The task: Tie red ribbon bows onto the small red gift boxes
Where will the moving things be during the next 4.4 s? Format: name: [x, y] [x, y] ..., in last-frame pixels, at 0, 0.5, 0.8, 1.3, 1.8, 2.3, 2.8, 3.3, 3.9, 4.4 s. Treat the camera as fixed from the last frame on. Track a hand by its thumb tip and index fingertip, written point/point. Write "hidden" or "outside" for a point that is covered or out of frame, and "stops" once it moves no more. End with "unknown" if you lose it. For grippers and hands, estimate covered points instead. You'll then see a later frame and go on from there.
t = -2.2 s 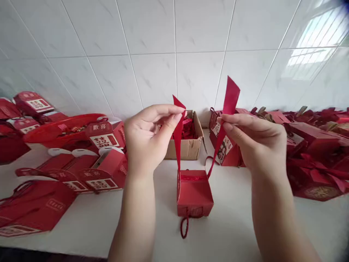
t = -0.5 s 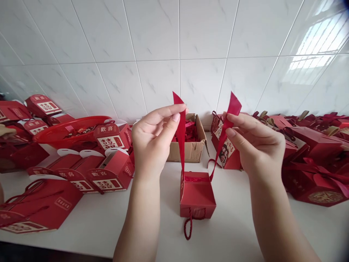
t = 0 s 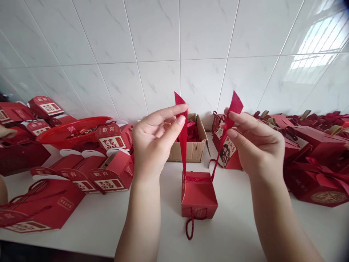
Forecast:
red satin ribbon: [197, 178] [196, 178] [197, 177] [202, 176] [201, 176] [203, 175] [207, 174] [229, 130] [226, 129] [223, 131]
left hand: [185, 120]/[187, 107] [186, 119]/[186, 104] [183, 118]/[186, 103] [187, 119]/[188, 104] [192, 122]/[191, 106] [208, 127]/[195, 109] [213, 130]/[211, 125] [224, 135]/[225, 130] [227, 134]/[219, 128] [223, 135]/[213, 137]
right hand: [228, 134]/[235, 115] [233, 131]/[238, 113] [237, 129]/[241, 111] [242, 127]/[245, 112] [240, 127]/[243, 112] [238, 125]/[254, 106] [238, 128]/[239, 122] [237, 133]/[239, 123] [229, 135]/[224, 129] [233, 131]/[224, 128]

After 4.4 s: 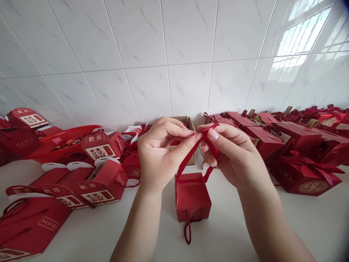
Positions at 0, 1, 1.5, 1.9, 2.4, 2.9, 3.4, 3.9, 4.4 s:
small red gift box with cord handle: [193, 198] [193, 198] [193, 198] [193, 198] [193, 198] [193, 198] [193, 198] [198, 230] [204, 227]
red satin ribbon: [202, 134] [198, 135] [199, 146] [195, 151] [194, 141] [189, 141] [185, 150] [189, 160] [196, 185]
left hand: [202, 138]/[193, 141] [196, 130]/[188, 128] [195, 145]/[197, 161] [193, 142]/[186, 160] [191, 141]/[185, 159] [178, 150]/[180, 156] [166, 162]/[167, 146] [179, 141]/[179, 134] [177, 136]/[180, 136]
right hand: [211, 133]/[203, 131] [206, 131]/[200, 138] [212, 137]/[213, 151] [206, 154]/[200, 159] [202, 142]/[197, 145] [209, 128]/[204, 133] [220, 129]/[221, 139] [220, 173]/[223, 186] outside

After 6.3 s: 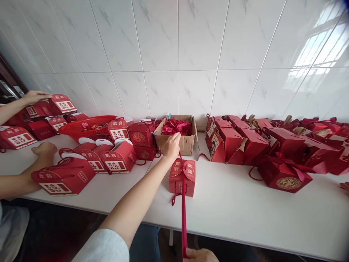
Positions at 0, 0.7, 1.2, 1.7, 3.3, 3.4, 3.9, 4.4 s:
small red gift box with cord handle: [182, 178] [182, 179] [168, 175] [174, 160] [188, 182] [188, 184] stops
red satin ribbon: [183, 172] [184, 171] [174, 164] [178, 155] [189, 174] [190, 178] [190, 186] [190, 187]
left hand: [174, 141]/[182, 135] [171, 140]/[173, 131] [181, 125]/[182, 121] [181, 122]/[182, 123] [183, 169]/[179, 170] [186, 170]/[179, 174] [185, 167]/[178, 170] [183, 167]/[176, 171]

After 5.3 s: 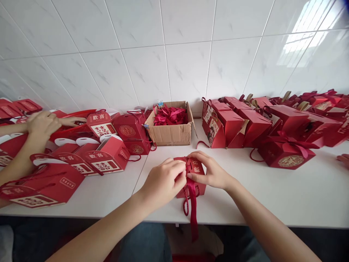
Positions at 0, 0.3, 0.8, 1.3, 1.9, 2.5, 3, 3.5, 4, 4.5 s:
red satin ribbon: [191, 188] [191, 188] [191, 188] [191, 188] [191, 188] [191, 188] [189, 176] [189, 175] [188, 166] [191, 165]
left hand: [181, 173]/[181, 180] [176, 167]/[176, 172] [175, 165]/[175, 171] [174, 168]/[174, 174] [181, 161]/[179, 170] [201, 159]/[199, 168] [181, 160]/[177, 168] [179, 159]/[175, 166] [185, 162]/[187, 161] [183, 165]/[188, 162]
right hand: [188, 177]/[186, 160] [188, 177]/[187, 160] [188, 177]/[186, 161] [188, 180]/[185, 161] [188, 181]/[185, 161] [189, 180]/[189, 170] [208, 195]/[211, 208] [199, 212]/[205, 228] [193, 149]/[195, 162] [213, 143]/[215, 150]

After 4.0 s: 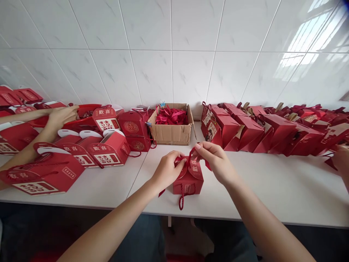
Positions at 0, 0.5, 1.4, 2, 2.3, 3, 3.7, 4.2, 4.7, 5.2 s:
small red gift box with cord handle: [188, 177] [188, 177] [187, 173] [185, 171] [185, 170] [187, 173] [189, 174] [189, 172] stops
red satin ribbon: [188, 162] [190, 162] [188, 162] [184, 153] [183, 153] [187, 162] [190, 161] [192, 159] [196, 155] [196, 148]
left hand: [185, 159]/[186, 158] [183, 161]/[187, 159] [166, 156]/[166, 161] [163, 114]/[178, 114] [169, 114]/[186, 105] unknown
right hand: [195, 145]/[195, 157] [211, 142]/[213, 150] [238, 153]/[236, 156] [215, 114]/[199, 110] [215, 115]/[201, 103] [232, 127]/[235, 118] [200, 164]/[194, 162] [206, 158]/[198, 158] [202, 155]/[209, 164] [199, 145]/[207, 151]

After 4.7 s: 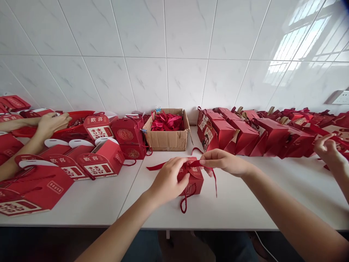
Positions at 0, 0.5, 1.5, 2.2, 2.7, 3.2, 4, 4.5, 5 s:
red satin ribbon: [194, 164] [193, 156] [189, 158] [189, 160] [189, 162] [189, 163] [188, 163] [192, 161] [186, 163]
left hand: [188, 173]/[194, 162] [191, 157]/[196, 150] [190, 158]/[193, 156] [182, 156]/[183, 153] [179, 161]/[174, 168] [178, 160]/[170, 169] [195, 155]/[194, 162] [188, 156]/[185, 158] [188, 168]/[184, 165]
right hand: [200, 164]/[207, 173] [196, 153]/[204, 159] [195, 158]/[190, 152] [189, 166]/[186, 168] [190, 166]/[187, 170] [189, 167]/[188, 174] [187, 170]/[191, 179] [188, 162]/[189, 176] [188, 163]/[193, 162]

